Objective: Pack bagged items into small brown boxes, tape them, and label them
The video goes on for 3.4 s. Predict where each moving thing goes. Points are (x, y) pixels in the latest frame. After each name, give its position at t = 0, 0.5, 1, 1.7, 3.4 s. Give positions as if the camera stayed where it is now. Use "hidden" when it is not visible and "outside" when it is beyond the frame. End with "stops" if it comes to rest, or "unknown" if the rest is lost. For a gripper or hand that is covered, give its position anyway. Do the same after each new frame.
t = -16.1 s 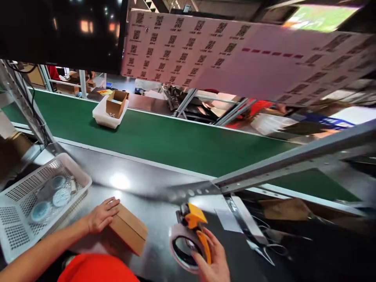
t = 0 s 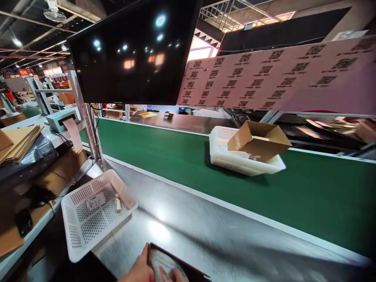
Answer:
small brown cardboard box: hidden (176, 261) (176, 261) (172, 274) (182, 281)
clear bag of round blue-white items: hidden (161, 256) (161, 256) (159, 265) hidden
small white bottle: (118, 204) hidden hidden outside hidden

